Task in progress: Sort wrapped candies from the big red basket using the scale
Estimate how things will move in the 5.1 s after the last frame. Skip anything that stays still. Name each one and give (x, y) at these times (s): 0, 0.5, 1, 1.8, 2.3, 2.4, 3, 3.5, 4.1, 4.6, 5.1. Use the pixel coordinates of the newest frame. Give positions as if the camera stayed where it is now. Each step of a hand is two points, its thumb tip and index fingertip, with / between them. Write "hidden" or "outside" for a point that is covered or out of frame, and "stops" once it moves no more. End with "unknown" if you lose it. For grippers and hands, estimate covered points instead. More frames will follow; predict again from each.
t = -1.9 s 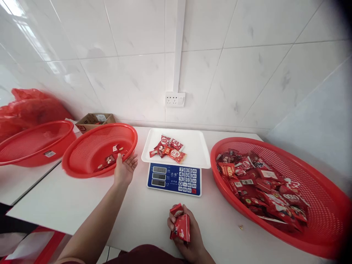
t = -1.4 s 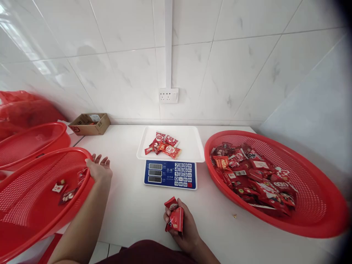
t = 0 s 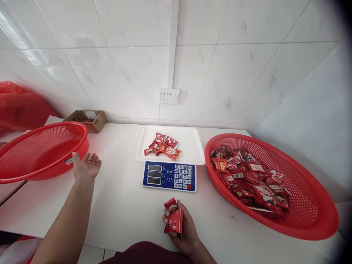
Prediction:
red plastic basket: (43, 152) (45, 149) (98, 143) stops
small red candy: (148, 151) (148, 151) (148, 151) (149, 149) (109, 143) (100, 142) stops
dark red candy packet: (156, 147) (156, 147) (156, 147) (156, 147) (156, 147) (156, 147) (143, 140) (104, 155) stops
small red and yellow candy: (162, 148) (162, 148) (162, 148) (162, 148) (162, 148) (162, 148) (162, 148) (162, 149) hidden hidden (113, 150)
red and white candy packet: (160, 138) (160, 138) (160, 138) (160, 138) (160, 138) (160, 138) (160, 138) (160, 138) (160, 138) (136, 140) (114, 141)
left hand: (73, 154)/(89, 153) (72, 152)/(77, 150) (118, 151)/(124, 156) (150, 152)/(154, 149) (130, 137)/(132, 132) (144, 144)/(148, 139) (140, 143)/(146, 138) (162, 150)/(164, 147) (157, 138)/(156, 133) (137, 132)/(143, 126) (168, 145)/(177, 141)

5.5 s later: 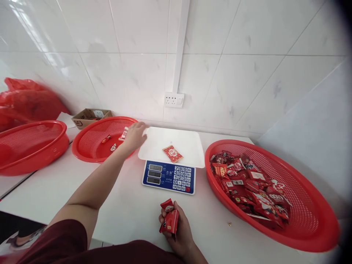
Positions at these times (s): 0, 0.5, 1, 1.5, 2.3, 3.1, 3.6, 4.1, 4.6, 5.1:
crimson and white candy packet: (126, 131) (129, 143) stops
orange and white candy packet: (173, 153) (170, 149) (117, 150) stops
red packet with black print: (171, 222) (174, 221) (175, 210) (176, 221) hidden (182, 143) (176, 140) stops
red candy with round label: (167, 205) (171, 205) (174, 195) (170, 202) (172, 148) stops
orange packet with yellow lettering: hidden hidden hidden hidden hidden hidden hidden (230, 160) (231, 152) (171, 173)
red packet with white label: hidden hidden hidden hidden hidden hidden hidden hidden (231, 168) (165, 199)
left hand: (146, 135)/(152, 129) (162, 151)/(173, 144) (166, 196)/(171, 182) (171, 201)/(174, 202) (165, 197)/(166, 196) (167, 216)/(172, 214) (170, 213)/(173, 211) (172, 213)/(174, 211) (171, 215)/(174, 212) (164, 195)/(170, 188)
right hand: (174, 199)/(168, 210) (176, 200)/(171, 209) (181, 194)/(173, 199) (178, 199)/(169, 200) unknown

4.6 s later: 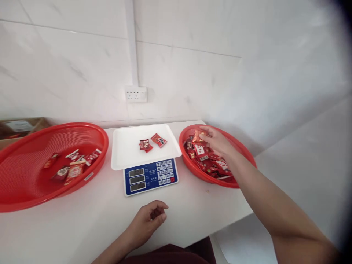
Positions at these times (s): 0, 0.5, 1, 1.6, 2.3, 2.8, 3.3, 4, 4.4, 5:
orange packet with yellow lettering: (197, 136) (155, 174) (153, 151) stops
red packet with white label: (200, 150) (156, 203) (158, 211) (157, 207) (161, 209) stops
small red and black candy: hidden hidden hidden hidden hidden hidden hidden (199, 137) (165, 139) (154, 150)
left hand: (166, 215)/(167, 209) (155, 200)/(157, 188) (158, 206)/(161, 197) (156, 200)/(159, 195) (162, 202)/(162, 197) (162, 203)/(163, 200) (161, 203)/(163, 198) (161, 204)/(163, 201) (162, 207)/(163, 204) (165, 211)/(164, 202)
right hand: (197, 136)/(196, 130) (154, 176)/(152, 163) (144, 149)/(147, 138) (178, 153)/(173, 148) (195, 159)/(190, 153) (192, 150)/(192, 147) (200, 148)/(200, 146) (201, 138)/(195, 134) (168, 137)/(163, 129) (167, 208)/(162, 191)

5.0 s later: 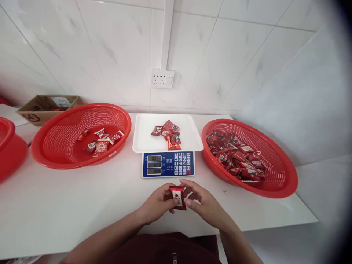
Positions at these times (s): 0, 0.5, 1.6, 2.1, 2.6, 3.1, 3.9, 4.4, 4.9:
red packet with white label: (178, 198) (177, 208) (176, 213) (184, 198) (186, 192) (181, 196) (182, 196) (182, 200) (184, 208)
small red and black candy: (175, 138) (175, 138) (168, 139) (157, 141) stops
left hand: (182, 199)/(180, 190) (175, 164)/(175, 153) (177, 146)/(174, 144) (187, 191)/(185, 182) (185, 195)/(188, 189) (183, 195)/(180, 191) (186, 193)/(181, 203) (189, 198)/(182, 206) (190, 207)/(184, 211)
right hand: (185, 197)/(180, 180) (177, 205)/(173, 199) (178, 212)/(171, 204) (187, 198)/(187, 195) (190, 192)/(188, 189) (185, 193)/(185, 203) (208, 180)/(205, 186) (219, 143)/(214, 139) unknown

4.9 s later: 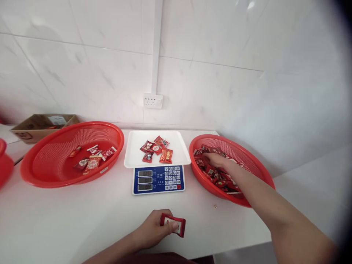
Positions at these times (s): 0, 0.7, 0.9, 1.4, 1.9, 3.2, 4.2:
maroon packet with white lettering: (148, 147) (148, 147) (148, 147) (148, 147) (148, 147) (154, 147) (141, 151)
red packet with white label: (173, 224) (173, 225) (173, 223) (173, 226) (173, 224) (161, 216) (160, 219)
small orange-red candy: hidden (181, 150) (165, 153) (159, 155) stops
left hand: (178, 222)/(174, 229) (178, 223)/(175, 228) (178, 223)/(174, 228) (179, 226)/(174, 231) (178, 224)/(174, 230) (155, 147)/(161, 147) (151, 144)/(150, 142)

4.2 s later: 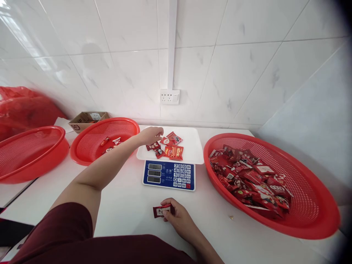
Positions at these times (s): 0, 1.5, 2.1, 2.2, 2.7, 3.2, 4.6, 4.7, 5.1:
maroon packet with white lettering: (153, 145) (162, 195) (167, 208) (167, 208) (167, 212) (171, 206) (166, 208) (166, 208) (168, 204)
red packet with white label: (163, 210) (174, 216) (179, 228) (179, 229) (181, 227) stops
small red and black candy: (159, 153) (159, 153) (159, 153) (159, 153) (159, 153) (164, 150) (98, 151) stops
left hand: (161, 139)/(162, 137) (166, 199)/(173, 191) (175, 209)/(179, 201) (175, 208)/(179, 201) (176, 205)/(180, 198) (168, 153)/(171, 144) (132, 139)/(128, 133) (144, 140)/(145, 131) (170, 144)/(180, 138)
right hand: (162, 212)/(161, 206) (171, 202)/(170, 212) (174, 201)/(172, 219) (173, 200)/(173, 220) (175, 197)/(172, 219) (178, 194)/(174, 214) (174, 197)/(172, 217) (174, 196)/(172, 217) (177, 195)/(173, 214)

